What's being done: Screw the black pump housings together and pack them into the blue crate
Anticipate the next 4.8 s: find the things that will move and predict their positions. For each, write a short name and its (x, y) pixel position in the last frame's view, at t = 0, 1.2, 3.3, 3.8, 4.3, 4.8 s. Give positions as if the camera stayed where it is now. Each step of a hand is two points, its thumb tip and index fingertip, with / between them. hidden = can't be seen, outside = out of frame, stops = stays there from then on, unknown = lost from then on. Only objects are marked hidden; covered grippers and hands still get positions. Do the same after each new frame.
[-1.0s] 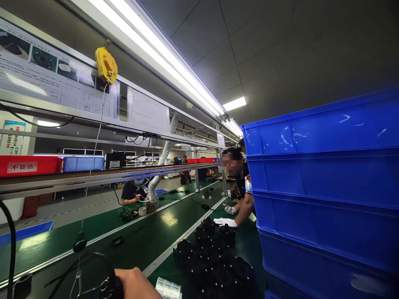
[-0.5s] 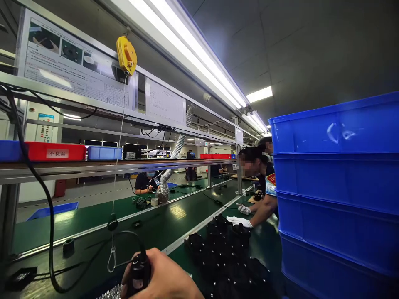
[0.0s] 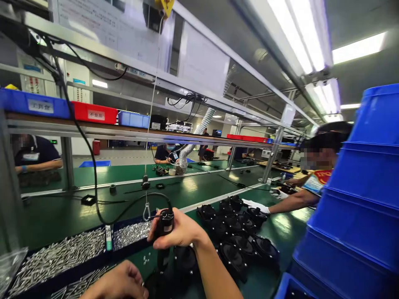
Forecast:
black electric screwdriver: (165, 234) (157, 229) (153, 239) (158, 236) (156, 233) (154, 234)
black pump housing: (160, 287) (145, 277) hidden (140, 290) (140, 290) (137, 277)
left hand: (149, 295)/(141, 290) (137, 294)/(127, 289) unknown
right hand: (153, 253)/(151, 238) (144, 225)/(152, 218) (145, 252)/(150, 238) (148, 248)/(154, 234) (141, 231)/(147, 228) (138, 236)/(145, 232)

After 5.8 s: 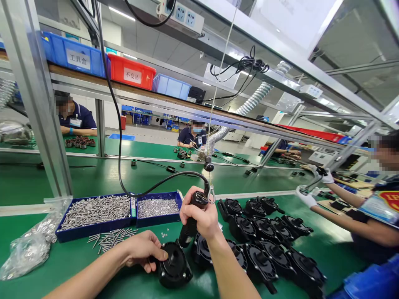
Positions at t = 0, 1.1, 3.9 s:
black electric screwdriver: (193, 216) (186, 226) (176, 241)
black pump housing: (174, 265) (176, 277) hidden
left hand: (171, 261)/(160, 254) (171, 277)/(164, 263) unknown
right hand: (182, 207)/(188, 205) (173, 222)/(182, 217) (158, 244)/(169, 230)

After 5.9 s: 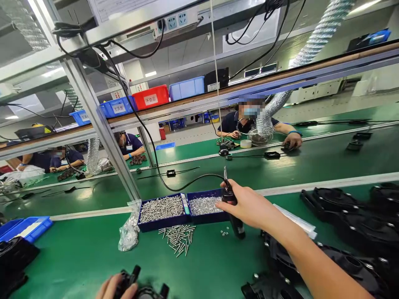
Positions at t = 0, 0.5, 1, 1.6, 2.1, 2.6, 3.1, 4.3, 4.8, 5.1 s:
black electric screwdriver: (233, 209) (223, 199) stops
black pump housing: hidden (176, 271) (159, 279) stops
black pump housing: (151, 294) (169, 284) (187, 274) (187, 278) stops
handful of silver screws: hidden hidden hidden hidden hidden (151, 222) (145, 240) hidden hidden (162, 257)
right hand: (219, 202)/(222, 191) (215, 228)/(213, 209) (199, 279)/(199, 283) (161, 213)/(163, 207) unknown

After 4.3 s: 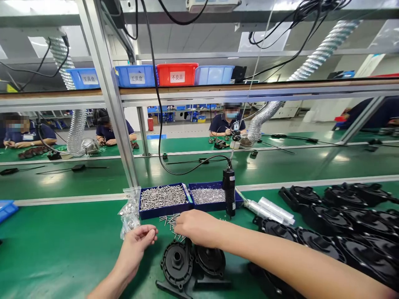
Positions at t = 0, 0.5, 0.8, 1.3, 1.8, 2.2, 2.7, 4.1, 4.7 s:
handful of silver screws: hidden hidden (172, 243) (160, 231) (158, 242) (160, 247) (164, 237) hidden hidden
left hand: (157, 230)/(156, 228) (159, 231)/(157, 227) (160, 233)/(158, 227) (155, 232)/(154, 224) (151, 236)/(156, 227) (146, 247)/(158, 238) (151, 231)/(152, 221) (153, 226)/(149, 218) (155, 229)/(152, 222)
right hand: (185, 229)/(184, 236) (178, 242)/(181, 245) (181, 239)/(179, 248) (157, 235)/(156, 237) (154, 249)/(151, 219) (151, 252)/(150, 224) (161, 246)/(161, 240) (164, 258)/(164, 261) (165, 232)/(166, 236)

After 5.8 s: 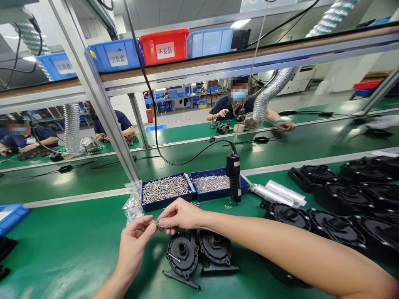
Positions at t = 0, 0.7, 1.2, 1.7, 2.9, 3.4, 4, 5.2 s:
handful of silver screws: (160, 225) (182, 215) (195, 241) hidden hidden (163, 246) hidden hidden
left hand: (156, 224)/(153, 218) (170, 255)/(175, 258) (173, 251)/(170, 262) (171, 251)/(169, 262) (168, 239)/(165, 248) (162, 234)/(162, 228) (151, 246)/(159, 241) (137, 219)/(138, 220)
right hand: (157, 227)/(157, 226) (182, 214)/(182, 215) (194, 235)/(188, 235) (197, 249)/(196, 254) (185, 269)/(180, 264) (172, 258)/(171, 253) (167, 240)/(164, 239) (168, 262)/(170, 265)

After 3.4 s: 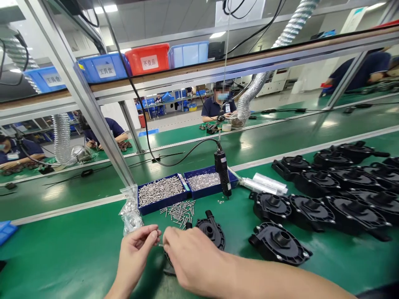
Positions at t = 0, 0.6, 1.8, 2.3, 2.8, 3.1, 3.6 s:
handful of silver screws: (161, 244) hidden hidden hidden hidden (155, 204) (151, 220)
left hand: (159, 232)/(158, 228) (149, 246)/(156, 238) (134, 224)/(136, 224) (133, 223)/(135, 228) (142, 213)/(142, 222) (144, 216)/(145, 222) (148, 219)/(149, 228)
right hand: (169, 254)/(168, 249) (164, 237)/(160, 236) (166, 259)/(168, 262) (163, 192)/(160, 189) (165, 191)/(167, 189) (159, 203)/(156, 204) (155, 220)/(152, 222)

